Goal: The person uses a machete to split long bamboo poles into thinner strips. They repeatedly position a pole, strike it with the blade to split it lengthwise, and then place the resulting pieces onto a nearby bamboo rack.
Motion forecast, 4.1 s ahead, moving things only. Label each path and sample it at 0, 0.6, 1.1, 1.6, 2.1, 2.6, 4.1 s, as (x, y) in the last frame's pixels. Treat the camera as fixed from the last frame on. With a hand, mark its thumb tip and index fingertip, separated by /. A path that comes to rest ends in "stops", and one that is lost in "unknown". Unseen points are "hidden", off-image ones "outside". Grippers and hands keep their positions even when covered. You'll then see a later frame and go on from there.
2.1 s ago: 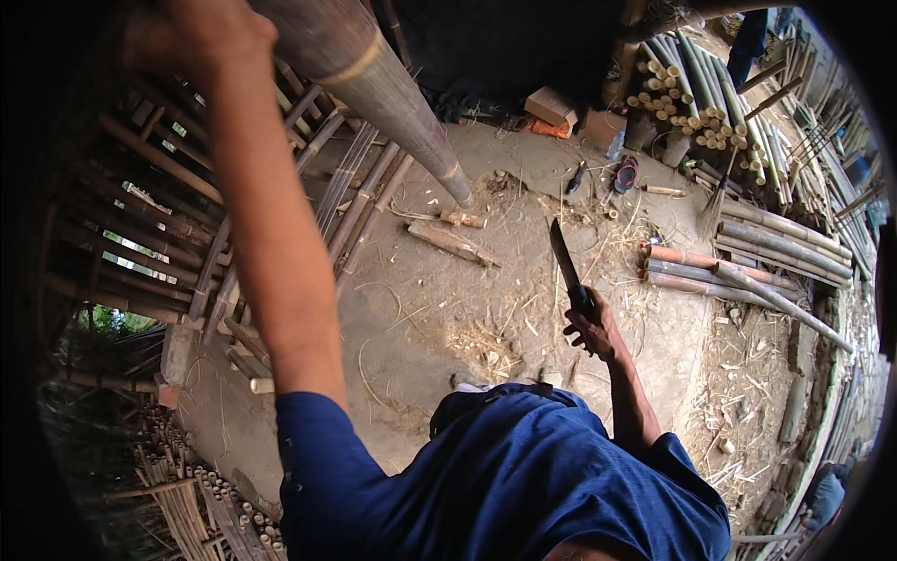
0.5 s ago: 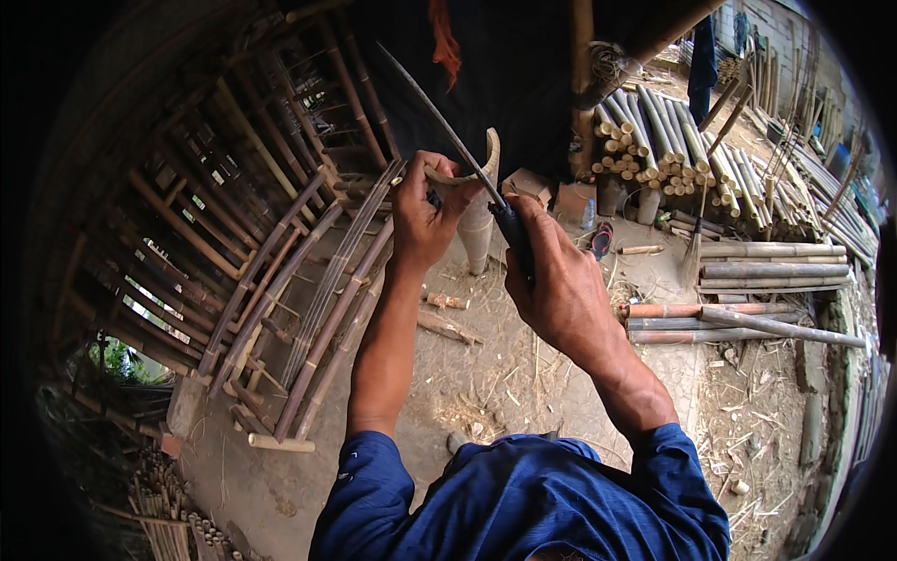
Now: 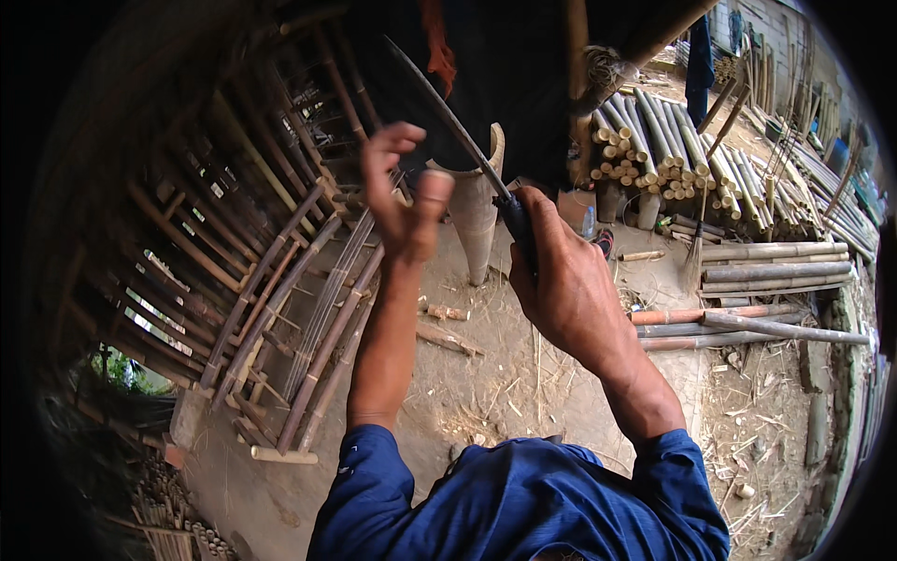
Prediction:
machete with black handle: (465, 140) (471, 125) (502, 95) (441, 106) (476, 211) (488, 215) (511, 311)
long split bamboo pole: (474, 224) (484, 193) (459, 167) (410, 155) (453, 196) (471, 207) (470, 286)
left hand: (437, 164)/(413, 134) (510, 26)/outside outside (391, 24)/(372, 5) (410, 121)/(371, 99) (313, 114)/(354, 82) (469, 306)/(476, 295)
right hand: (526, 252)/(526, 199) (533, 239)/(538, 199) (580, 166)/(565, 109) (492, 140)/(463, 83) (505, 250)/(508, 255) (536, 249)/(539, 258) (531, 327)/(530, 326)

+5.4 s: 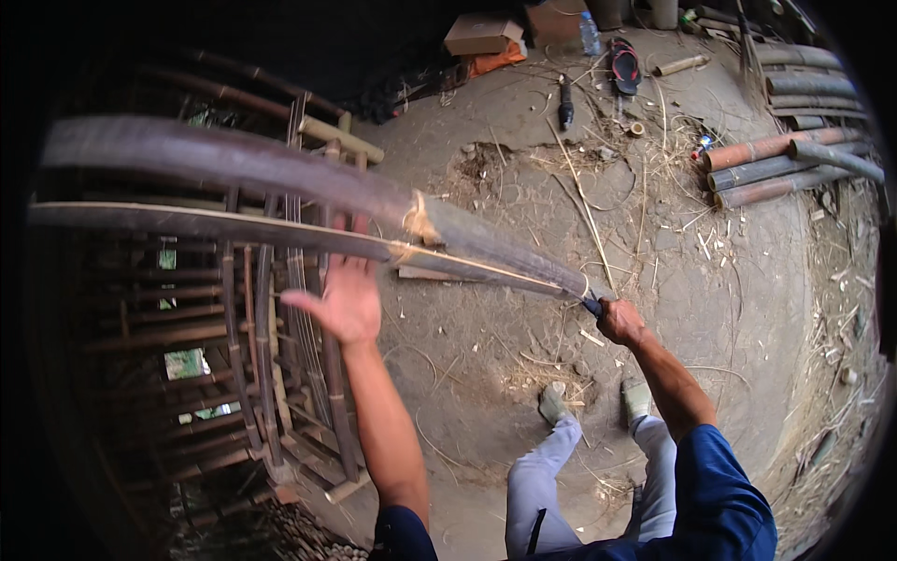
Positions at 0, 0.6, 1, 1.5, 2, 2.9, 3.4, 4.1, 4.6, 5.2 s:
machete with black handle: (589, 302) (553, 387) (591, 410) (320, 413) (68, 413) (190, 90) (257, 68) (292, 102) (268, 169) (244, 119)
long split bamboo pole: (413, 231) (381, 328) (385, 364) (232, 428) (107, 409) (210, 149) (272, 102) (291, 109) (144, 214) (124, 167)
dark bamboo strip: hidden (313, 367) (335, 408) (244, 381) (185, 480) (129, 440) (232, 281) (268, 260) (273, 272) (273, 272)
left hand: (281, 299)/(342, 222) (306, 396)/(337, 372) (367, 433)/(352, 386) (321, 516)/(317, 489) (192, 510)/(206, 519) (89, 434)/(89, 429) (224, 296)/(220, 300) (254, 255)/(249, 262) (145, 207)/(146, 203) (127, 150)/(129, 157)
right hand: (601, 317)/(601, 311) (545, 403)/(555, 406) (599, 436)/(611, 432) outside/(411, 482) (161, 480)/(172, 460) (203, 168)/(223, 147) (267, 124)/(285, 113) (291, 144)/(305, 148) (266, 212)/(275, 192) (243, 181)/(244, 152)

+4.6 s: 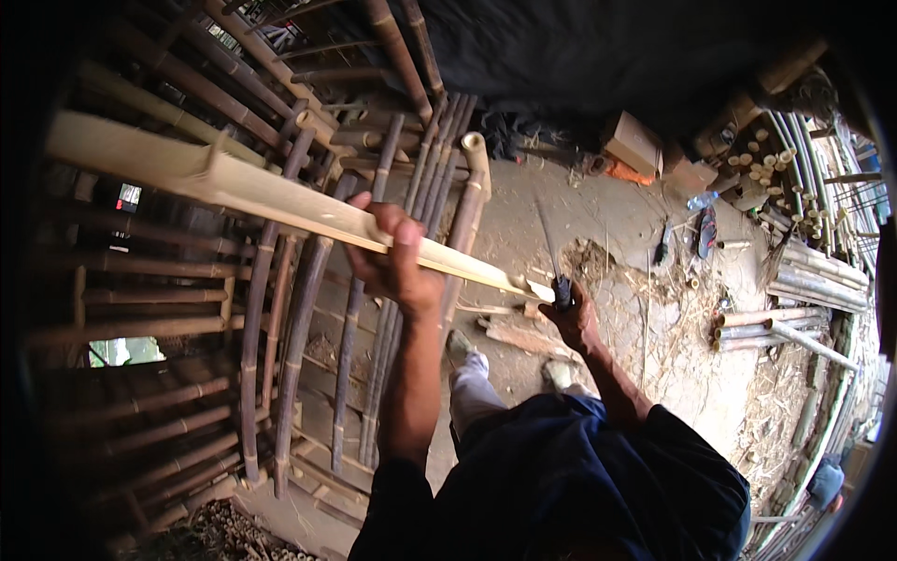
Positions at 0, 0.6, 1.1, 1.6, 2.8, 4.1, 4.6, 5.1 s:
machete with black handle: (551, 250) (668, 263) (634, 298) (633, 346) (638, 546) (717, 485) (795, 501) hidden
long split bamboo pole: (364, 229) (670, 259) (762, 370) outside hidden hidden hidden hidden
left hand: (400, 226)/(361, 193) (709, 256)/(679, 244) unknown
right hand: (542, 307)/(555, 286) (638, 329)/(655, 303) (649, 341)/(654, 324) (635, 373)/(640, 375) (648, 557)/(655, 538) (715, 501)/(716, 489) (768, 526)/(781, 507) unknown

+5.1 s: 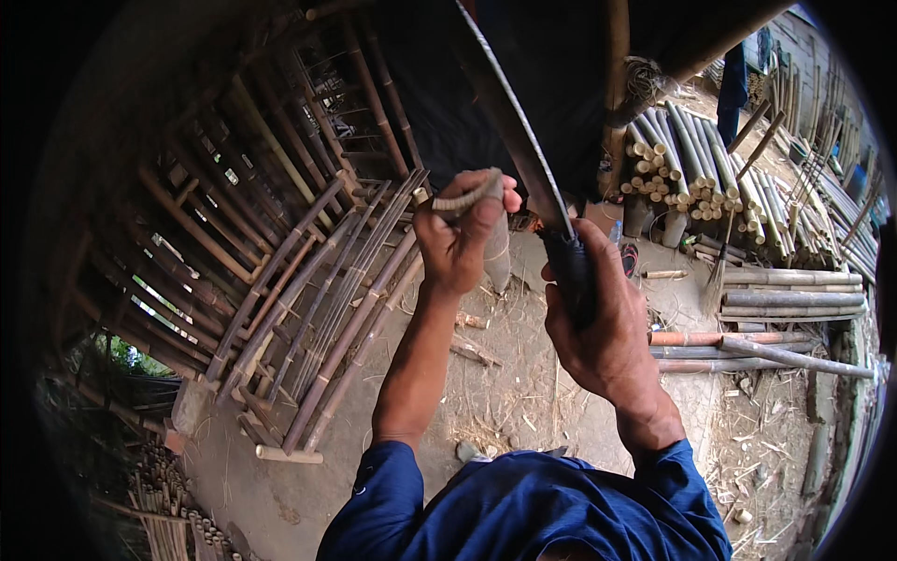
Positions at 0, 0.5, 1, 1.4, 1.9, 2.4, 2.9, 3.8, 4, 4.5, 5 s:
machete with black handle: (521, 140) (481, 141) (518, 139) (570, 126) (587, 129) (484, 339) (510, 216) (518, 331) (504, 312) (491, 314) (500, 328)
long split bamboo pole: (496, 245) (515, 245) (544, 244) (579, 218) (593, 195) (440, 332) (490, 177) (469, 178) (417, 206) (403, 221) (391, 249)
left hand: (494, 200)/(506, 181) (495, 189)/(523, 175) (533, 190)/(557, 174) (393, 115)/(354, 59) (636, 64)/(641, 25) (498, 199)/(493, 189) (479, 97)/(465, 91) (473, 72)/(449, 68) (380, 147)/(386, 133) (433, 207)/(428, 205) (436, 208)/(430, 210)
right hand: (560, 288)/(575, 219) (554, 301)/(560, 224) (583, 305)/(596, 224) (619, 279)/(628, 218) (632, 267)/(642, 224) (531, 329)/(534, 322) (529, 256)/(528, 226) (534, 343)/(538, 343) (508, 339)/(511, 344) (494, 338)/(497, 337) (502, 353)/(506, 357)

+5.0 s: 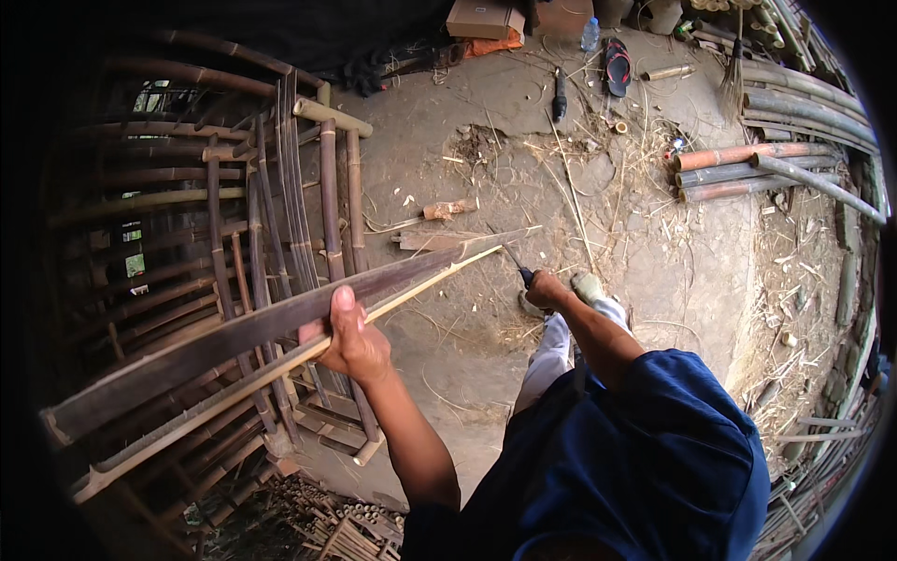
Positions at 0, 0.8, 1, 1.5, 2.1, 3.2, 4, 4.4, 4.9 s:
machete with black handle: (512, 257) (601, 296) (656, 180) (341, 336) (230, 348) (252, 227) (337, 257) (384, 298) (392, 307)
long split bamboo pole: (322, 316) (283, 246) (375, 170) (271, 234) (220, 290) (296, 251) (318, 245) stops
left hand: (339, 291)/(332, 299) (347, 243)/(342, 247) (432, 324)/(418, 324) (252, 495)/(243, 476) (185, 359)/(188, 353) (296, 325)/(293, 321) (305, 295)/(305, 298) (304, 282)/(306, 286) (308, 280)/(311, 283)
right hand: (530, 294)/(536, 293) (637, 330)/(633, 302) (583, 316)/(593, 231) (377, 409)/(353, 339) (259, 389)/(251, 365) (255, 247)/(258, 247) (334, 289)/(343, 284) (380, 331)/(390, 325) (387, 336)/(396, 331)

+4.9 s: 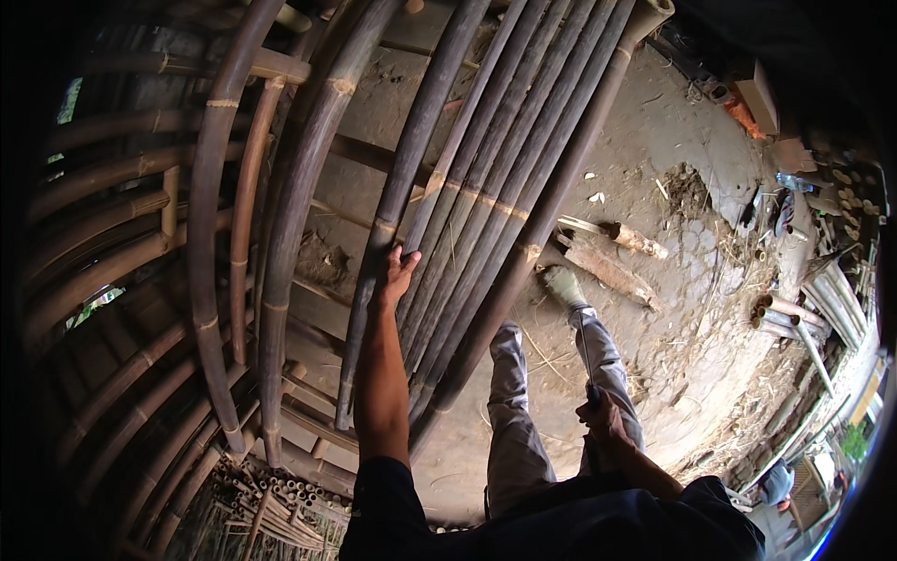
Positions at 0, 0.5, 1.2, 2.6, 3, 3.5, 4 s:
long split bamboo pole: (437, 182) (436, 181) (439, 221) (439, 221) (439, 221) (428, 269) (409, 265)
dark bamboo strip: (392, 203) (392, 203) (397, 193) (353, 295) (312, 282) stops
left hand: (420, 251)/(397, 244) (419, 254)/(391, 247) (393, 248)/(363, 247) (395, 252)/(357, 253) (364, 250)/(340, 261) (432, 270)/(415, 292) (394, 273)/(361, 277)
right hand: (580, 409)/(590, 403) (572, 411)/(588, 398) (572, 414)/(588, 401) (597, 403)/(604, 391) stops

